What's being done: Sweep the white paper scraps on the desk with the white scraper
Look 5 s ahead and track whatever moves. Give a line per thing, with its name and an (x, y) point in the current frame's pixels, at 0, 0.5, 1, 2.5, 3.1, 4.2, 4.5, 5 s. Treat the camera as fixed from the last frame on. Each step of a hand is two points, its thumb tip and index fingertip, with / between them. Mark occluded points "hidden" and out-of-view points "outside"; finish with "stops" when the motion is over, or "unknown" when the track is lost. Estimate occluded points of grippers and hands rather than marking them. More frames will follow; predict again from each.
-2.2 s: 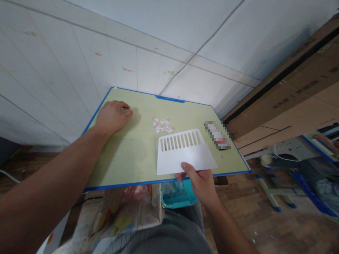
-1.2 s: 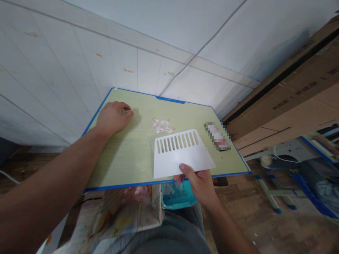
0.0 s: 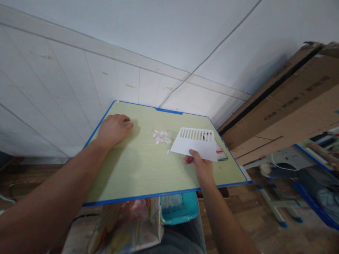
white slotted plastic scraper: (195, 144) (193, 147) (189, 151) (194, 155) (198, 157) (199, 161) (197, 163) (198, 164)
narrow white paper scrap: (168, 152) (166, 157) (162, 165) (167, 173) (169, 174) (175, 185) (176, 187) (179, 192)
right hand: (188, 149)/(189, 154) (187, 153)/(187, 161) (184, 159)/(184, 169) (190, 165)/(192, 179) (194, 166)/(196, 179) (196, 170)/(200, 180) (196, 172)/(200, 182) (197, 172)/(200, 179)

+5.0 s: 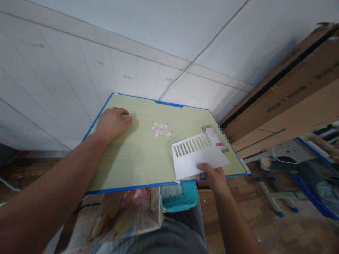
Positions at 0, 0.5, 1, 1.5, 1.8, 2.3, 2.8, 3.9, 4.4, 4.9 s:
white slotted plastic scraper: (197, 156) (199, 152) (192, 151) (187, 152) (189, 152) (185, 156) (183, 158) (179, 159) stops
right hand: (196, 164)/(199, 170) (196, 160)/(199, 172) (187, 159)/(187, 170) (182, 163)/(183, 176) (183, 162)/(184, 174) (180, 167)/(181, 181) (178, 169)/(180, 184) (174, 170)/(177, 186) (174, 172)/(177, 185) (172, 169)/(174, 184)

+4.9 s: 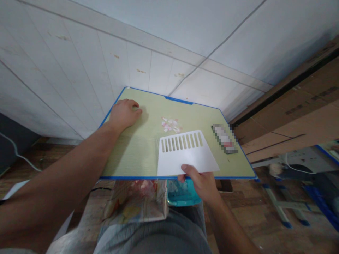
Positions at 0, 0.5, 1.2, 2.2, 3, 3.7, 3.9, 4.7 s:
white slotted plastic scraper: (185, 154) (190, 147) (182, 114) (183, 114) (181, 115) (178, 115) (174, 115) (171, 118)
white paper scrap: hidden hidden hidden (162, 130) (160, 130) (156, 131) (152, 131) (152, 136)
right hand: (180, 164)/(181, 178) (187, 156)/(187, 168) (179, 121)/(180, 127) (178, 121)/(179, 127) (177, 121)/(177, 127) (173, 121)/(174, 126) (169, 122)/(171, 127) (168, 128)/(170, 132)

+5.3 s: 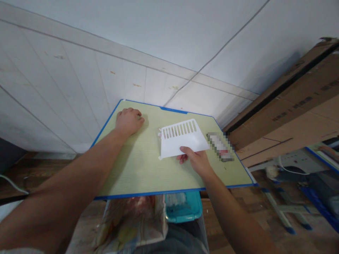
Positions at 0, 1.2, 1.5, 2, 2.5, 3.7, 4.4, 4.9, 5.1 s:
white slotted plastic scraper: (182, 139) (197, 152) (198, 155) (197, 155) (196, 158) (198, 146) (176, 131) (177, 129) (171, 127)
white paper scrap: (160, 158) (175, 173) (178, 179) (181, 183) (183, 187) hidden hidden hidden hidden
right hand: (178, 148)/(179, 154) (195, 160)/(197, 169) (198, 162)/(201, 167) (199, 162)/(202, 166) (199, 163)/(202, 166) (193, 151)/(193, 157) (171, 137)/(172, 141) (171, 135)/(173, 138) (165, 134)/(167, 137)

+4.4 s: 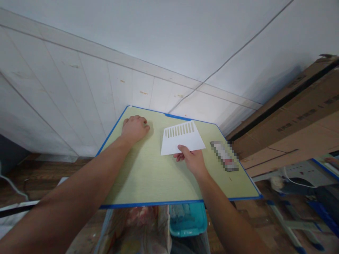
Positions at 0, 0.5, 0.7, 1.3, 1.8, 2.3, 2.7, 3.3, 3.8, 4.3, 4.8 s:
white slotted plastic scraper: (181, 139) (183, 137) (177, 135) (181, 137) (183, 146) (190, 151) (204, 156) (201, 169) (198, 177) (198, 174) (192, 175)
right hand: (176, 145)/(177, 148) (177, 143)/(178, 145) (171, 142)/(173, 144) (177, 144)/(178, 146) (184, 150)/(184, 154) (190, 158)/(191, 165) (200, 163)/(201, 171) (198, 176)/(197, 188) (193, 182)/(193, 199) (189, 181)/(190, 196) (187, 183)/(186, 198)

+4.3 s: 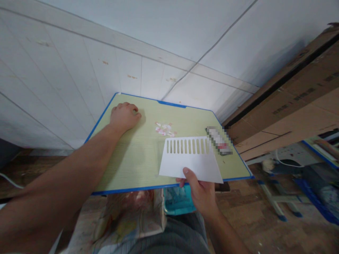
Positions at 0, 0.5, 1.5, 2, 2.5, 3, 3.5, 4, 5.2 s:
white slotted plastic scraper: (190, 159) (184, 160) (180, 161) (187, 156) (180, 160) (188, 153) (196, 126) (191, 117) (180, 116)
right hand: (181, 166)/(182, 180) (179, 168)/(179, 182) (175, 171)/(175, 186) (182, 163)/(180, 174) (176, 169)/(177, 186) (182, 162)/(182, 173) (190, 130)/(189, 135) (188, 120)/(188, 121) (177, 120)/(176, 122)

